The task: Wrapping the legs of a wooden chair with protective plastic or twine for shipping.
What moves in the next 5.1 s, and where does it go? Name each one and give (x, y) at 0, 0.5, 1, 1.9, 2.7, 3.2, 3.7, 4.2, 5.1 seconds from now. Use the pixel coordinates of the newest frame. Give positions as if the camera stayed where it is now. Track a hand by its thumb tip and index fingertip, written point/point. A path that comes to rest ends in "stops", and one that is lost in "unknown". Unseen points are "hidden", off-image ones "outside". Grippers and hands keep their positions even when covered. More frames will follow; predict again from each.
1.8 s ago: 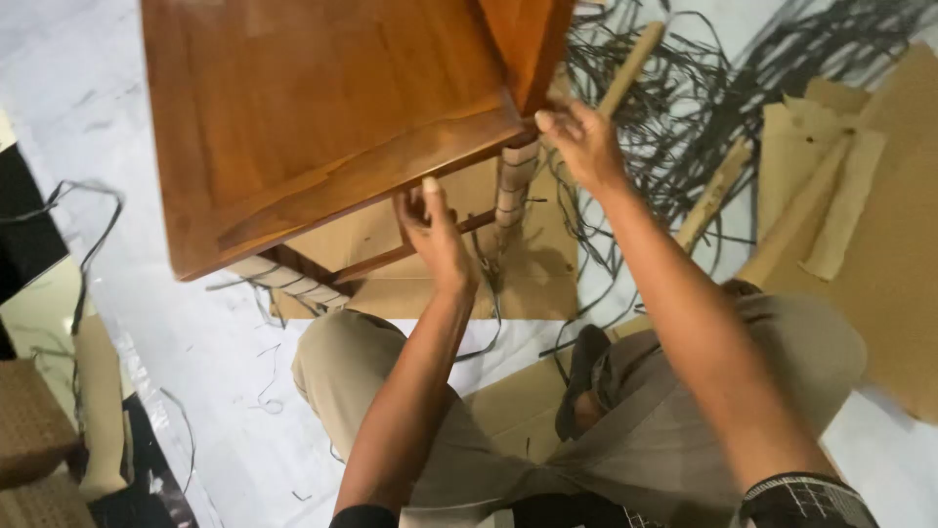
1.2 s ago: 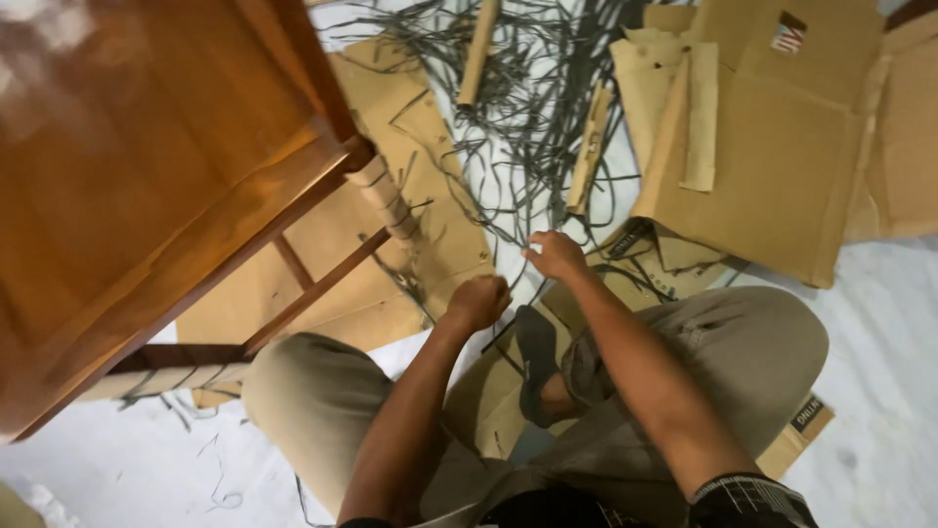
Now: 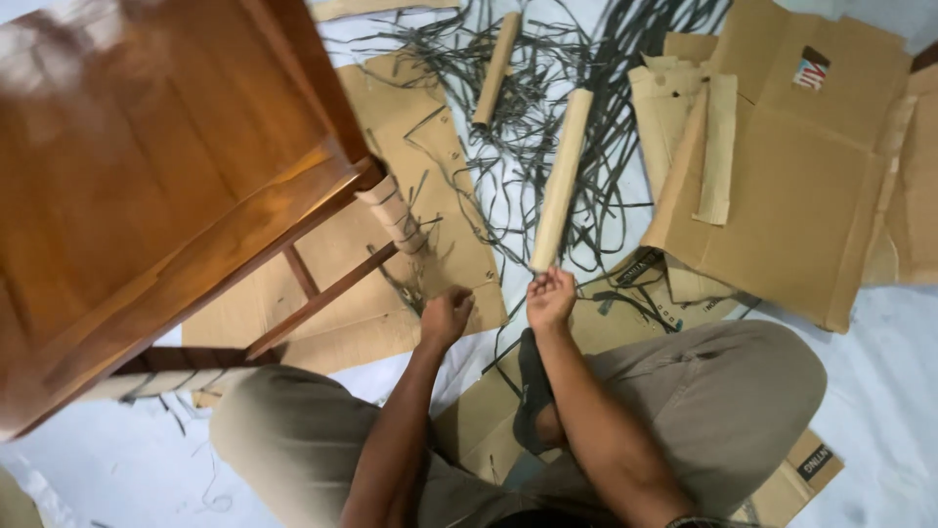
folded cardboard strip: (561, 179) (410, 238) (314, 325) (262, 306) (267, 301) (276, 308) stops
short black twine piece: hidden hidden hidden hidden hidden hidden (452, 226) (404, 322) (387, 319)
left hand: (469, 303)/(469, 294) (428, 285)/(424, 290) (326, 330)/(327, 317) (290, 294)/(268, 278) (281, 315)/(263, 300) (350, 316)/(346, 293) (415, 352)/(422, 343) (392, 318)/(396, 318) (391, 328)/(392, 322)
right hand: (561, 265)/(555, 265) (448, 329)/(445, 337) (356, 315)/(352, 309) (335, 273)/(315, 260) (335, 276)/(308, 258) (444, 279)/(442, 267) (452, 261)/(452, 243) (414, 334)/(411, 332) (375, 285)/(381, 285)

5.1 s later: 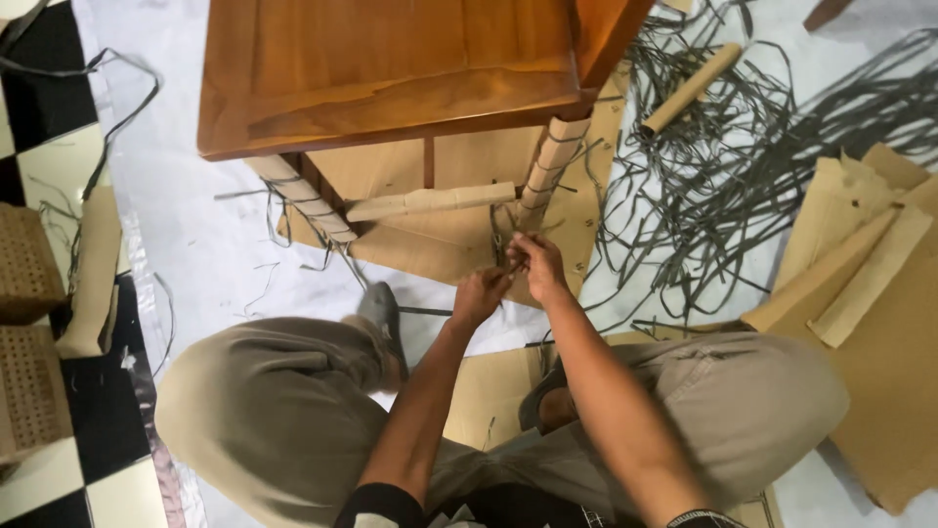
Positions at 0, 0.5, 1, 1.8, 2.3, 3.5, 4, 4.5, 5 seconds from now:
short black twine piece: (509, 270) (521, 270) (505, 245) (502, 232) (500, 215) (503, 189) (509, 203) stops
left hand: (510, 280)/(509, 275) (481, 214)/(483, 175) (496, 210)/(492, 192) (503, 184)/(492, 195) (503, 186)/(489, 187) (507, 198)/(500, 192) (511, 197)/(503, 189) (511, 199)/(504, 199) (516, 193)/(505, 191)
right hand: (516, 234)/(519, 238) (517, 238)/(519, 239) (513, 215)/(510, 221) (508, 211)/(499, 217) (508, 223)/(509, 219) (515, 174)/(520, 162) (521, 217)/(521, 215) (500, 215)/(504, 210) (512, 226)/(513, 223)

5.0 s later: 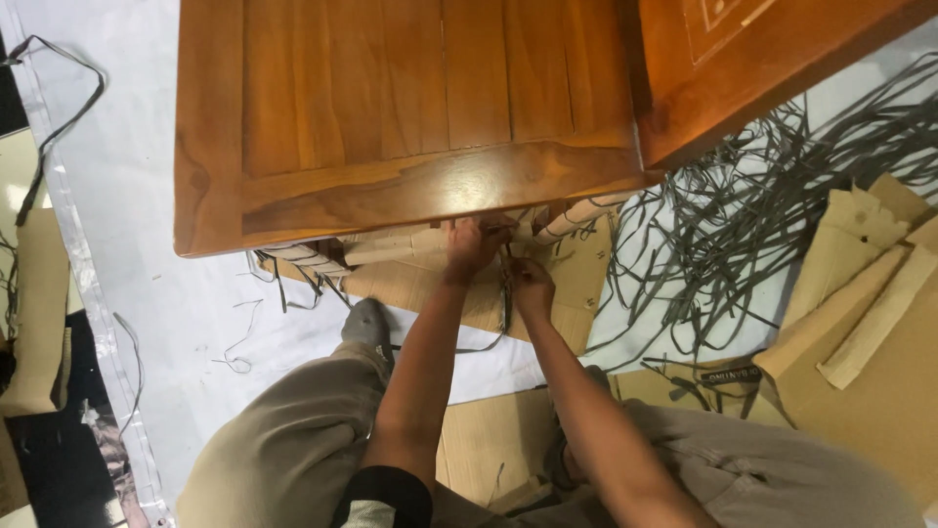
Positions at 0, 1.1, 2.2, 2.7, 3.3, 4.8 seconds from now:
short black twine piece: (507, 246) (509, 236) (512, 235) (505, 231) stops
left hand: (521, 234)/(509, 229) (511, 242)/(513, 233) (507, 246)/(503, 225) (509, 226)/(505, 225) (491, 207)/(489, 213) (504, 231)/(504, 224)
right hand: (512, 264)/(512, 261) (510, 249)/(508, 241) (521, 235)/(516, 237) (513, 234)/(514, 238) (515, 247)/(516, 249) (511, 233)/(519, 231)

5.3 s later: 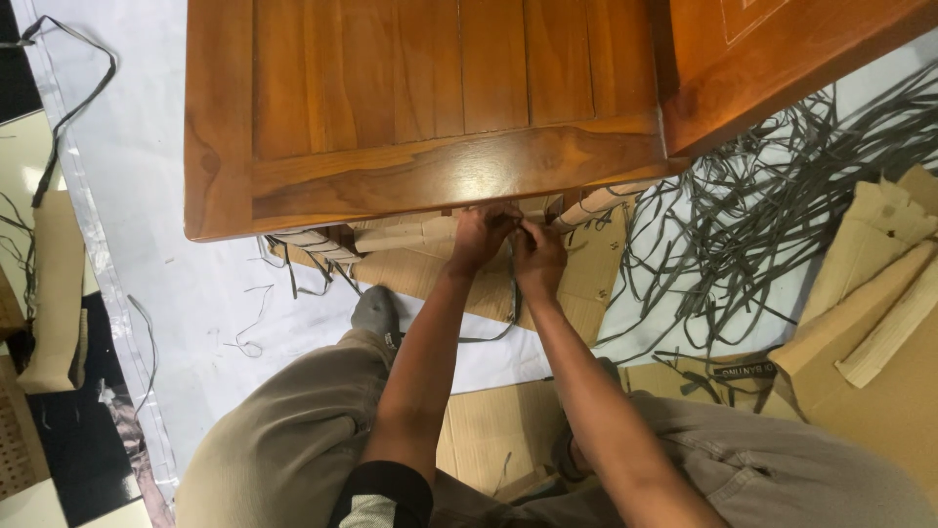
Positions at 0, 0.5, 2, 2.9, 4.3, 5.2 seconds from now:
long black twine piece: (485, 339) (485, 339) (485, 339) (448, 320) (541, 364) (703, 386)
left hand: (517, 226)/(518, 221) (516, 222)/(512, 218) (503, 197)/(501, 193) (510, 325)/(509, 310) (554, 307)/(556, 303) (555, 325)/(554, 317)
right hand: (519, 234)/(521, 223) (520, 231)/(520, 228) (535, 261)/(530, 263) (544, 274)/(540, 276) (564, 307)/(560, 307) (686, 331)/(681, 338)

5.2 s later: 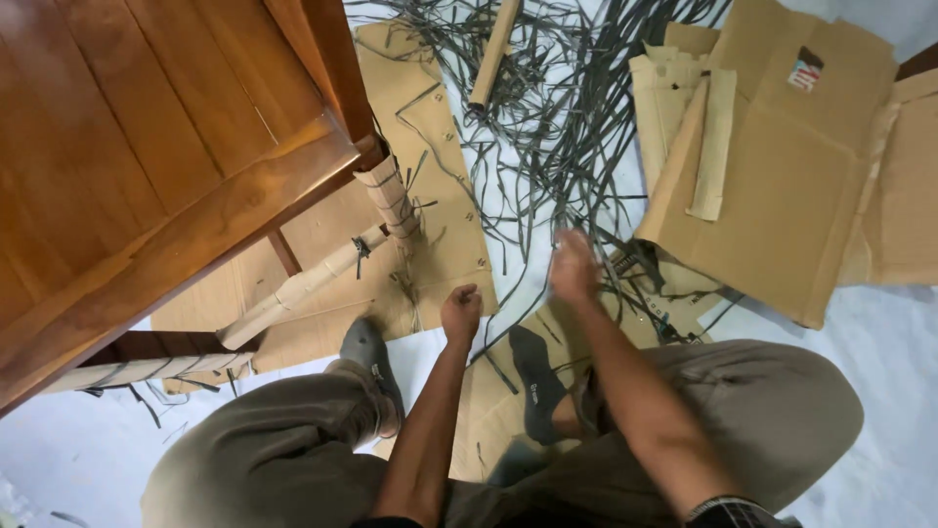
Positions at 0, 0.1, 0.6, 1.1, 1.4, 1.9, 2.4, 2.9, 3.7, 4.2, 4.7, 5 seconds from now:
folded cardboard strip: (303, 287) (303, 287) (303, 287) (303, 287) (303, 287) (303, 287) (303, 287) (308, 268) (321, 268) (313, 272) stops
short black twine piece: hidden hidden (484, 194) (460, 254) (430, 298) (398, 327) (388, 316) (369, 292) (372, 289) (359, 279) (334, 247) (333, 246)
left hand: (478, 295)/(474, 288) (474, 294)/(472, 286) (449, 288)/(449, 282) (430, 281)/(430, 276) (423, 287)/(424, 281) (394, 304)/(390, 298) (365, 304)/(360, 302) (323, 249)/(320, 249) (340, 248)/(335, 240) (330, 252)/(329, 248) stops
right hand: (566, 236)/(566, 243) (516, 262)/(512, 239) (478, 239)/(476, 218) (459, 255)/(465, 244) (428, 312)/(427, 306) (379, 290)/(384, 283) (385, 268)/(393, 270) (362, 270)/(360, 263) (353, 264)/(354, 264) (347, 269)/(354, 276) (321, 228)/(329, 232) (321, 224)/(332, 228)

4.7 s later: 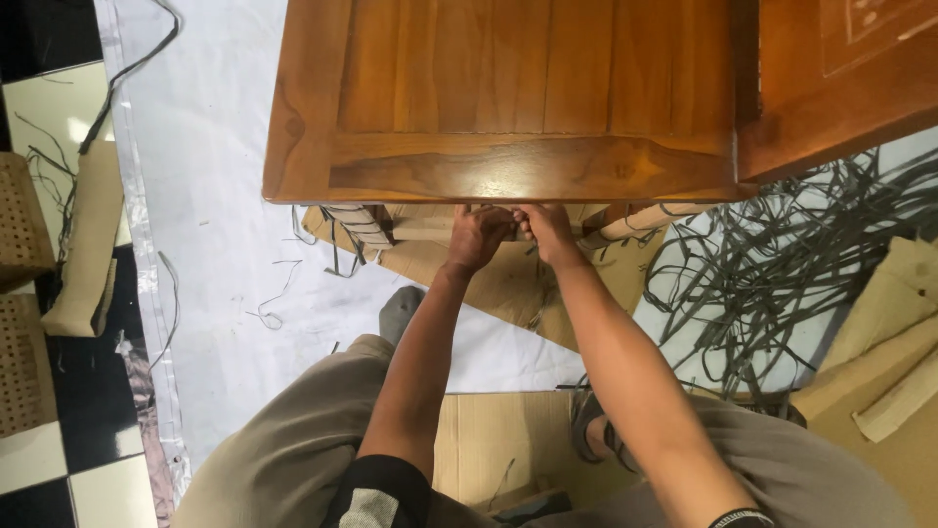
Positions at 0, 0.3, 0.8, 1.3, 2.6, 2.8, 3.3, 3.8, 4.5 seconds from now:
short black twine piece: (514, 224) (513, 223) (516, 243) (511, 236) stops
right hand: (516, 200)/(516, 208) (521, 198)/(521, 207) (509, 258)/(504, 265) (512, 243)/(508, 242) (514, 241)/(509, 231) (520, 235)/(518, 225) (519, 233)/(519, 230) (518, 236)/(515, 233) (519, 226)/(520, 230)

